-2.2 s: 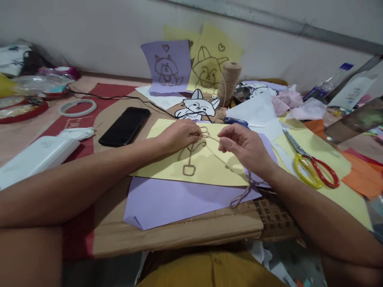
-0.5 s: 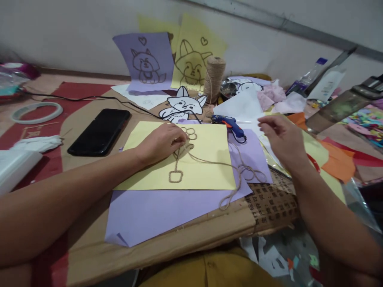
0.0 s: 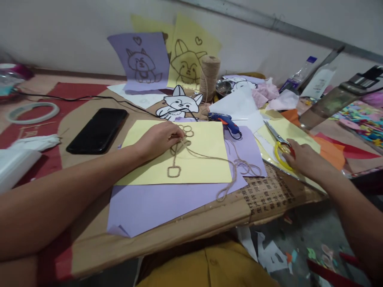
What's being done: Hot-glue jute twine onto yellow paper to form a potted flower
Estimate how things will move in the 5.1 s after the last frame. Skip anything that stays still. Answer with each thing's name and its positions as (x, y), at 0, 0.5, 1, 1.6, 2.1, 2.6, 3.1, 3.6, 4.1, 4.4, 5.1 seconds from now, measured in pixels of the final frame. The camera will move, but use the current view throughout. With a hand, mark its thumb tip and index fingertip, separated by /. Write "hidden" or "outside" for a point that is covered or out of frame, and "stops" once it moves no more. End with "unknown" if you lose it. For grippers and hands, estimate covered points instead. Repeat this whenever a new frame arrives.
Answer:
red and yellow scissors: (284, 145) (275, 140) (223, 145) (219, 144) (218, 145) (221, 145) (268, 137) (268, 135) (272, 140) stops
blue hot glue gun: (226, 123) (226, 123) (226, 123) (226, 123) (226, 123) (226, 123) (226, 123) (226, 123) (225, 120) (249, 88) (207, 128)
left hand: (180, 139)/(182, 140) (181, 139)/(181, 139) (178, 137)/(179, 137) (177, 137)/(180, 137) (177, 137)/(180, 136) (177, 137)/(178, 137) (178, 144)/(179, 144) (178, 144)/(178, 147) (179, 143)/(182, 144) (178, 143)/(182, 144) (176, 149)/(178, 151)
right hand: (285, 151)/(285, 143) (278, 152)/(272, 130) (232, 152)/(224, 140) (226, 152)/(220, 141) (226, 151)/(217, 142) (231, 151)/(221, 137) (269, 148)/(269, 133) (268, 131)/(269, 130) (230, 129)/(230, 130) (236, 112)/(238, 106) (207, 138)/(205, 132)

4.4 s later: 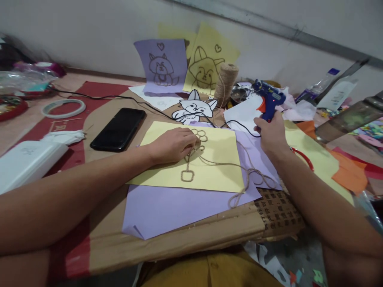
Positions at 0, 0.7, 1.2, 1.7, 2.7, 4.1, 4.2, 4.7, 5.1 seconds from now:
blue hot glue gun: (269, 96) (223, 134) (227, 135) (224, 139) (224, 139) (222, 140) (224, 139) stops
left hand: (193, 146)/(196, 147) (190, 152)/(191, 154) (193, 152)/(195, 156) stops
right hand: (253, 120)/(254, 113) (222, 144)/(220, 138) (227, 145)/(224, 136) (225, 148)/(224, 143) (223, 149)/(222, 143) (222, 149)/(220, 144) (223, 149)/(221, 142) stops

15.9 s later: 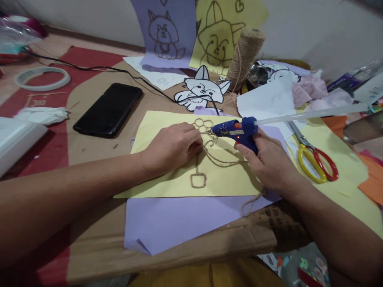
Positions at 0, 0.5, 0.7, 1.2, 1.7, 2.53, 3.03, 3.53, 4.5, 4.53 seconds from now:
yellow paper with twine flower: (197, 155) (197, 155) (197, 155) (197, 155) (197, 155) (197, 155) (197, 155) (197, 155) (210, 166) (210, 166)
blue hot glue gun: (240, 131) (239, 130) (240, 131) (254, 119) (271, 112) (276, 122) stops
loose length of jute twine: (245, 163) (245, 163) (245, 163) (245, 163) (272, 175) (275, 181) (268, 175) (252, 165) (264, 172) (264, 172)
left hand: (196, 143)/(197, 147) (196, 143)/(197, 146) (196, 143)/(197, 146) (196, 142)/(198, 146) (200, 141)/(202, 145) (245, 128)/(245, 127) (236, 120)/(225, 123) (185, 123)/(183, 113) (189, 131)/(183, 125) (189, 132)/(184, 124)
right hand: (238, 144)/(235, 137) (237, 144)/(235, 138) (237, 145)/(235, 140) (249, 134)/(247, 130) (266, 115)/(268, 116) (273, 115)/(251, 127) (261, 123)/(260, 132) (269, 132)/(272, 132) (244, 137)/(240, 131) (244, 137)/(240, 131)

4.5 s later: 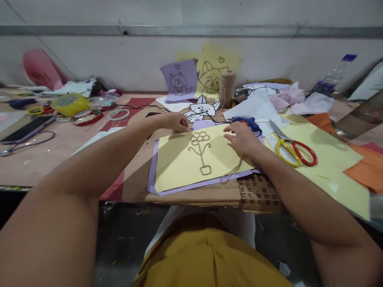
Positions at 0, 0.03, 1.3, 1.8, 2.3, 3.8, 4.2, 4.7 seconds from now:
yellow paper with twine flower: (202, 156) (202, 157) (202, 102) (219, 99) (218, 105) (215, 107) (207, 130) (205, 111)
left hand: (188, 134)/(186, 131) (188, 135)/(186, 131) (180, 59)/(172, 53) (190, 96)/(192, 97) (192, 105)/(195, 106) (170, 56)/(199, 81) (190, 101)/(197, 100) (198, 103)/(201, 104)
right hand: (225, 135)/(223, 132) (225, 135)/(223, 132) (233, 117)/(234, 113) (245, 110)/(246, 110) (249, 110)/(249, 113) (252, 106)/(252, 104) (242, 117)/(241, 118) (251, 104)/(259, 93)

